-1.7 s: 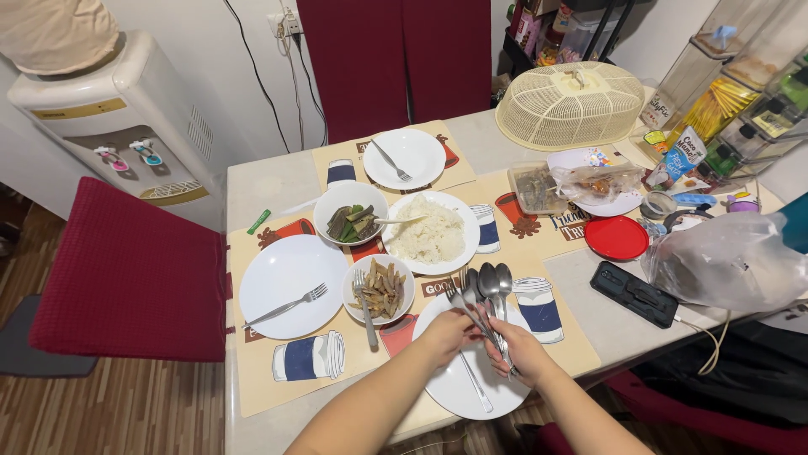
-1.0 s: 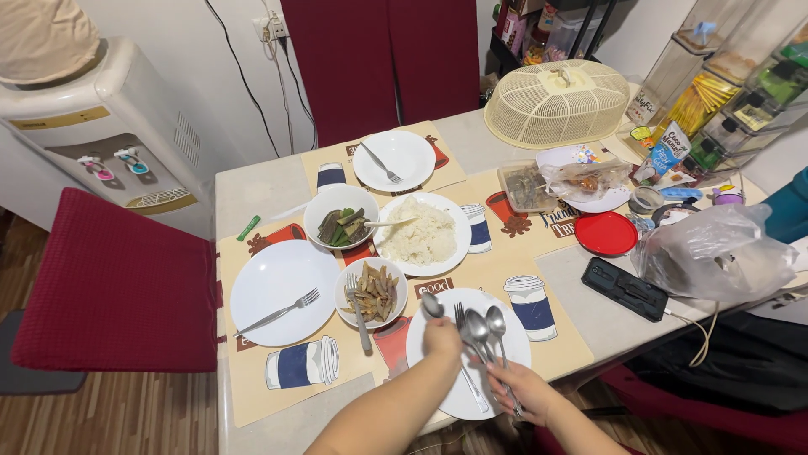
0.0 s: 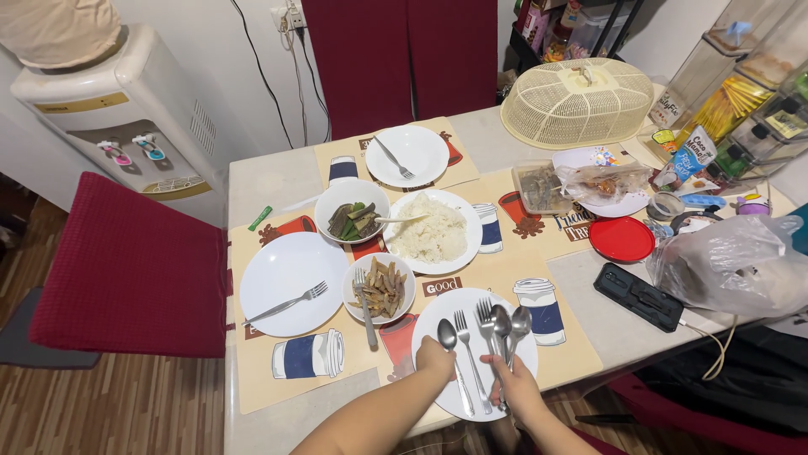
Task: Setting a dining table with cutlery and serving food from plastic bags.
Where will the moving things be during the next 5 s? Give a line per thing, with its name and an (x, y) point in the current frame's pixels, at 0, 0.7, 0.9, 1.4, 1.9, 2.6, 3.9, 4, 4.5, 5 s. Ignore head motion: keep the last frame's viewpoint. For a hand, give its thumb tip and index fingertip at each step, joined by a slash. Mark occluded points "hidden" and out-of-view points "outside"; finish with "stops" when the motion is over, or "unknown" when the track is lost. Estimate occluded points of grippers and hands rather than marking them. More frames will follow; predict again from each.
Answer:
bunch of metal spoons and forks: (502, 334) (419, 285) (391, 278) (359, 246) (369, 211) (351, 204) (378, 194) (378, 193) (409, 182) (426, 184)
metal spoon: (454, 360) (438, 322) stops
metal spoon: hidden hidden hidden hidden hidden (295, 173) (266, 235) (269, 236) (243, 258) (243, 258)
metal spoon: hidden hidden hidden hidden hidden hidden hidden hidden (274, 163) (344, 107)
left hand: (453, 353)/(437, 348) (407, 301)/(414, 301) (363, 290)/(378, 286) (347, 259)/(360, 257) (365, 220)/(367, 225) (306, 184)/(314, 184) (288, 239)/(287, 236) (286, 240)/(287, 238) (284, 161)/(286, 163) (351, 123)/(353, 124)
right hand: (496, 356)/(483, 361) (416, 314)/(407, 316) (388, 302)/(384, 306) (358, 275)/(352, 287) (374, 233)/(378, 245) (356, 225)/(355, 236) (374, 216)/(371, 226) (373, 214)/(371, 223) (402, 201)/(395, 208) (420, 203)/(415, 210)

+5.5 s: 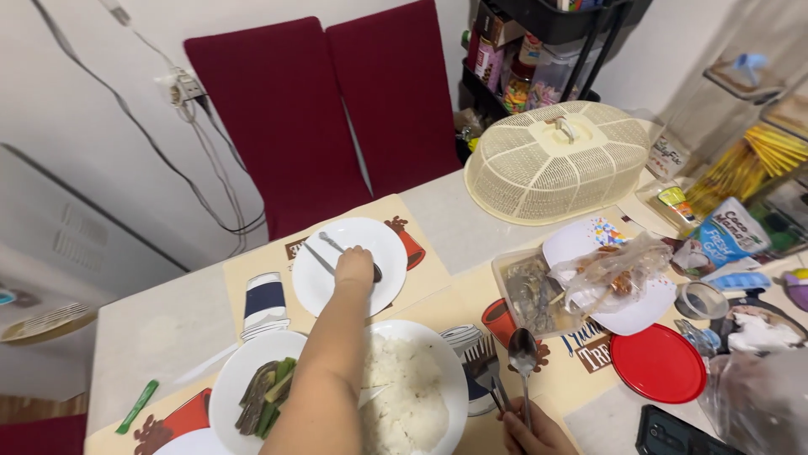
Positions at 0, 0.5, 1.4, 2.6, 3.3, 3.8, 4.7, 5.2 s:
bunch of metal spoons and forks: (510, 377) (515, 375) outside outside hidden hidden hidden hidden
metal spoon: (352, 258) (446, 314) stops
clear plastic food container: (534, 291) (534, 291) (534, 291) (534, 291) (534, 291) (567, 313) (492, 289) (503, 300)
white paper plate with colorful print: (609, 276) (609, 276) (609, 276) (609, 276) (609, 276) (628, 298) (578, 331) (537, 389)
skewered fried balls in clear plastic: (614, 277) (614, 277) (614, 277) (614, 277) (614, 277) (634, 301) (580, 329) (535, 379)
left hand: (365, 268)/(365, 262) (432, 295)/(440, 280) outside outside (529, 442)/(516, 437) (529, 332)/(527, 344) (445, 307)/(446, 307) (458, 327)/(450, 317)
right hand: (509, 417)/(502, 416) (515, 404)/(500, 412) outside (574, 412)/(571, 415) (641, 366)/(626, 366) (620, 341)/(608, 338) (592, 385)/(592, 379) (574, 424)/(567, 426)

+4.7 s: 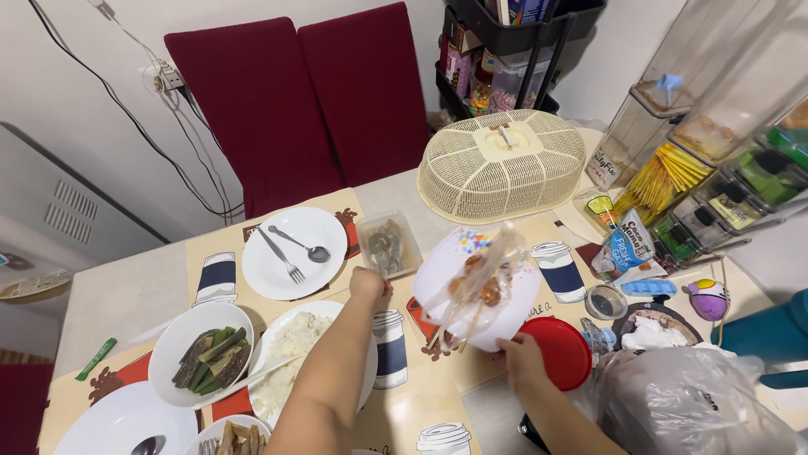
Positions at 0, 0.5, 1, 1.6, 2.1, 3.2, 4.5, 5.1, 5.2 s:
clear plastic food container: (388, 245) (346, 275) stops
white paper plate with colorful print: (477, 286) (432, 331) (427, 334) (422, 337) (424, 336) (426, 345) stops
skewered fried balls in clear plastic: (480, 284) (433, 327) (427, 334) (427, 334) (427, 334) (427, 334) (432, 342) (431, 336) (434, 329)
round red lid: (558, 353) (558, 353) (544, 348) (502, 305) stops
left hand: (372, 272)/(373, 272) (375, 286)/(370, 278) (369, 326)/(368, 324) (364, 347)/(363, 337) (365, 351)/(364, 335) (398, 348)/(398, 342) (438, 426)/(441, 420) (432, 407)/(439, 413) (429, 399)/(431, 409)
right hand: (499, 337)/(503, 333) (475, 369)/(475, 373) (532, 356)/(520, 357) (505, 318)/(514, 322) (555, 342)/(550, 334) (493, 337)/(498, 334) (464, 333)/(467, 327) (480, 337)/(486, 332) (483, 336)/(489, 330)

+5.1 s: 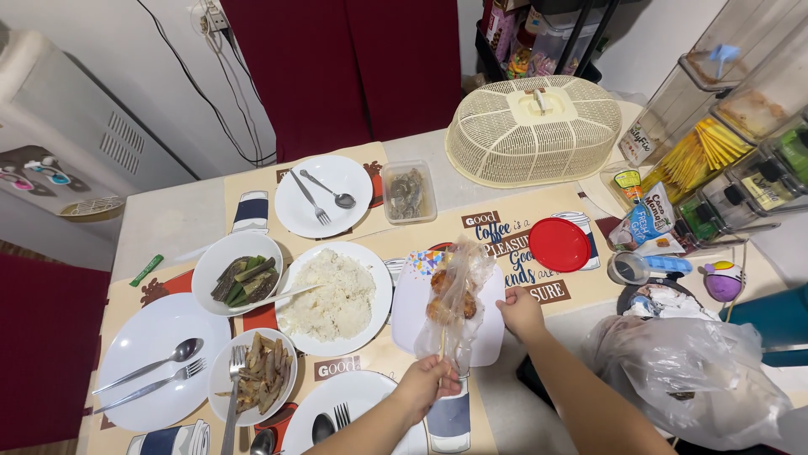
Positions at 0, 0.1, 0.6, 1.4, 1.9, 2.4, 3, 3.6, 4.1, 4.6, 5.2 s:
white paper plate with colorful print: (448, 307) (450, 306) (461, 295) (433, 290) stops
skewered fried balls in clear plastic: (453, 296) (456, 290) (461, 243) (472, 303) (461, 296) (449, 303) stops
large translucent plastic bag: (688, 379) (688, 379) (688, 379) (688, 379) (688, 379) (625, 315) (594, 316) (590, 321) (592, 327) (595, 307) (639, 333)
small clear bag of fried chicken: hidden hidden hidden hidden hidden hidden (574, 287) (576, 295) (588, 290) (632, 260) (532, 266)
left hand: (448, 363)/(454, 369) (445, 355)/(447, 365) (431, 311)/(439, 321) (455, 365)/(462, 369) (460, 337)/(449, 333) (600, 318)/(602, 303) (551, 278)/(538, 257) (547, 284)/(537, 256) (560, 291)/(543, 269) (541, 303)/(546, 261) (551, 313)/(540, 230)
right hand: (496, 303)/(502, 298) (499, 302)/(505, 297) (509, 287)/(514, 288) (505, 253)/(510, 248) (560, 314)/(563, 318) (594, 305)/(593, 288) (597, 280)/(615, 287) (604, 299)/(602, 299) (640, 287)/(640, 293) (720, 231)/(718, 241) (582, 222)/(573, 226)

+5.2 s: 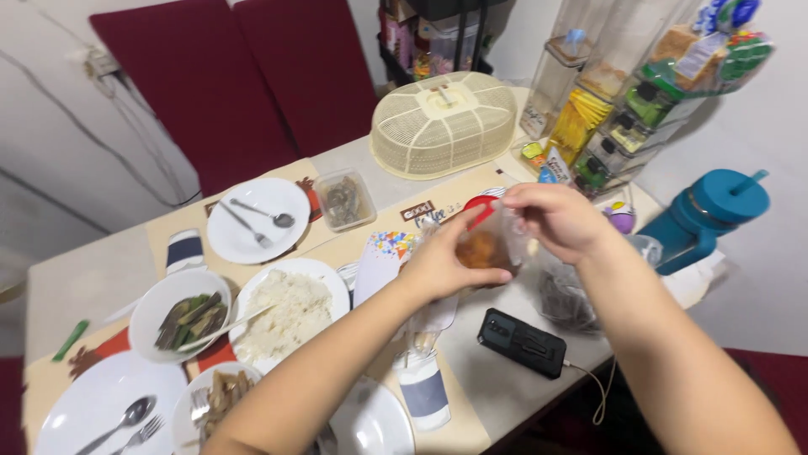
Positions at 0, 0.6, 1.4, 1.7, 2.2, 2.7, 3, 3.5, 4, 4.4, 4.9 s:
small clear bag of fried chicken: (482, 246) (428, 294) (429, 295) (432, 291) (422, 284) (411, 268) (412, 269) (409, 275) stops
left hand: (506, 285)/(483, 213) (419, 288)/(415, 271) (426, 288)/(427, 283) (431, 290)/(435, 289) (414, 290)/(408, 312) (421, 271)/(399, 252) (397, 265)/(400, 258) (397, 274)/(382, 266) (395, 302)/(399, 279) (382, 294)/(384, 284) (395, 287)/(397, 274)
right hand: (516, 198)/(510, 203) (469, 201)/(460, 203) (452, 285)/(456, 280) (455, 276)/(455, 273) (429, 256)/(433, 254) (394, 244)/(404, 240) (394, 226)/(395, 227) (414, 308)/(409, 255) (411, 305)/(413, 296) (406, 315)/(403, 311) (395, 321)/(392, 318)

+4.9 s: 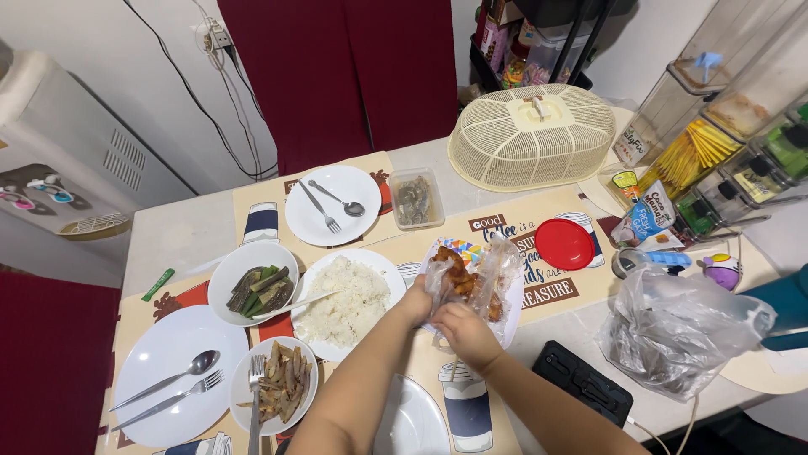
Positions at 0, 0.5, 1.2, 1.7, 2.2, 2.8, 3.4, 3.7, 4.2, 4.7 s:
left hand: (437, 286)/(440, 273) (417, 285)/(413, 276) (433, 298)/(433, 284) (430, 299)/(433, 288) (428, 306)/(431, 303) (436, 295)/(435, 289) (427, 299)/(430, 287) (428, 296)/(432, 283) (425, 282)/(427, 273) (422, 278)/(427, 269)
right hand: (439, 326)/(435, 321) (434, 335)/(446, 325) (446, 309)/(449, 306) (445, 299)/(443, 300) (444, 300)/(441, 302) (452, 297)/(457, 295) (449, 312)/(444, 294) (448, 309)/(439, 300) (449, 321)/(441, 314) (450, 322)/(451, 300)

